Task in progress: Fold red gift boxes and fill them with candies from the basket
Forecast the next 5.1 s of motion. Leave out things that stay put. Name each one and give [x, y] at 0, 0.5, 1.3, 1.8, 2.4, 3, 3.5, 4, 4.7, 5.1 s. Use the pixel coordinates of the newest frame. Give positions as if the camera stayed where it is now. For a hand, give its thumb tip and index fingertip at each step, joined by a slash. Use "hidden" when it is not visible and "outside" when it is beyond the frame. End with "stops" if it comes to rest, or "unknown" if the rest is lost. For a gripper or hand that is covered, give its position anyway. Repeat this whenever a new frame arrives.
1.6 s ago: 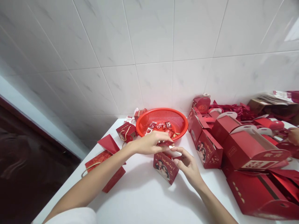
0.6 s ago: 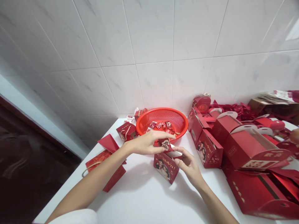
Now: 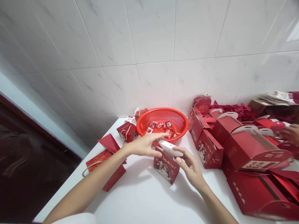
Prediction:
red gift box with couple illustration: [167, 165] [169, 166] [173, 169] [226, 190] [225, 175] [226, 174] [231, 179] stops
red floral gift box with flap: [110, 144] [110, 144] [110, 144] [110, 144] [110, 144] [110, 144] [110, 144] [110, 144] [122, 144] [160, 193]
left hand: [162, 155]/[171, 134] [165, 150]/[166, 153] [169, 156]/[170, 152] [184, 178]/[188, 180] [217, 204]/[221, 192] [214, 193]/[213, 189] [208, 191]/[214, 186] [127, 146]/[129, 146] [119, 155]/[126, 155] [152, 160]/[162, 158]
right hand: [176, 158]/[173, 148] [179, 154]/[175, 148] [182, 163]/[177, 162] [242, 186]/[237, 183] [237, 169]/[232, 163] [233, 175]/[243, 164] [208, 179]/[204, 172] [187, 169]/[183, 168] [179, 159]/[175, 160] [173, 169]/[171, 151]

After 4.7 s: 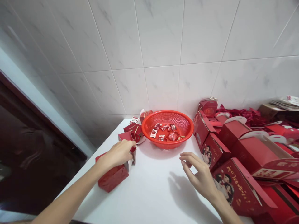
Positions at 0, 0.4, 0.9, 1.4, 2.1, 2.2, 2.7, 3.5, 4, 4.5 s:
red floral gift box with flap: [128, 144] [165, 194] [175, 177] [179, 177] [178, 174] stops
left hand: [125, 155]/[132, 154] [158, 160]/[168, 159] [190, 161]/[193, 159] [174, 136]/[174, 140] [178, 141]/[183, 141] [174, 138]/[176, 138] [160, 144]/[162, 143] [155, 127]/[160, 125] [160, 128]/[159, 126] [159, 130]/[158, 127]
right hand: [184, 161]/[180, 162] [179, 172]/[177, 153] [186, 164]/[184, 172] [189, 162]/[191, 172] [189, 160]/[192, 170] stops

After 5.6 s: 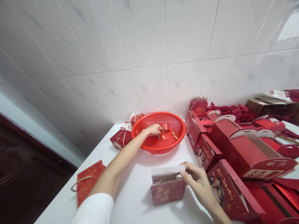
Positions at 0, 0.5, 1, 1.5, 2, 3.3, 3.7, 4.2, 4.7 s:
red floral gift box with flap: [168, 189] [168, 188] [168, 188] [169, 189] [172, 169] [172, 172] [172, 171] [171, 173] [170, 173]
handful of red wrapped candies: hidden hidden [157, 126] [159, 132] [162, 131] [171, 158] [165, 145] [174, 159] [172, 159]
left hand: [160, 134]/[162, 134] [164, 143]/[167, 139] [161, 128]/[158, 130] [159, 141]/[159, 136] [173, 141]/[170, 134] [176, 149]/[182, 151] [176, 146]/[181, 145] [183, 153]/[184, 150] [174, 155]/[175, 154]
right hand: [180, 169]/[182, 180] [180, 169]/[182, 179] [180, 169]/[182, 179] [182, 169]/[183, 179] [186, 158]/[189, 171] [186, 159]/[188, 170] [185, 158]/[189, 171] [185, 158]/[188, 169] [184, 159]/[185, 169]

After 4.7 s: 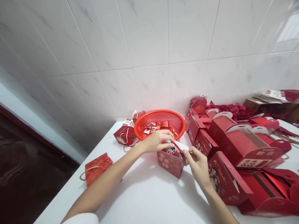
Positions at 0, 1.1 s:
left hand: [174, 146]/[176, 146] [168, 149]/[170, 150]
right hand: [183, 150]/[184, 159] [180, 153]/[178, 152]

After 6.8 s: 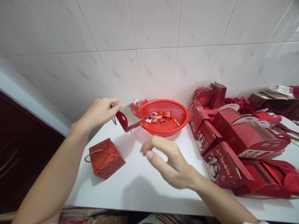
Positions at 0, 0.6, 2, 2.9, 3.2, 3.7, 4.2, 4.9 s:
red rope-handled box with white interior: hidden [167, 155] [166, 164] [163, 156] [164, 159] [165, 164] [163, 165] [165, 164]
right hand: [148, 154]/[143, 164] [169, 150]/[166, 147] [170, 159]/[166, 143] [171, 149]/[172, 135] [174, 147]/[173, 140] [175, 147]/[173, 139] [174, 148]/[173, 152] [174, 146]/[171, 148]

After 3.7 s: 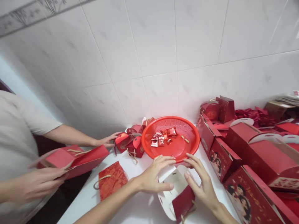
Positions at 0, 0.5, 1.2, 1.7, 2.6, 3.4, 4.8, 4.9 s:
red rope-handled box with white interior: [177, 195] [174, 196] [177, 194] [175, 193] [179, 192] [175, 200] [178, 187] [178, 187]
red plastic basket: [171, 139] [174, 139] [174, 134] stops
left hand: [175, 191]/[176, 162] [174, 176]/[179, 166] [175, 170]/[181, 167] [177, 170]/[178, 155] [177, 191]/[182, 172] [169, 190]/[178, 175] [171, 174]/[171, 158] [171, 173]/[171, 158]
right hand: [186, 172]/[183, 161] [185, 173]/[185, 178] [184, 170]/[181, 173] [186, 169]/[183, 171] [191, 170]/[188, 173] [185, 172]/[183, 175] unknown

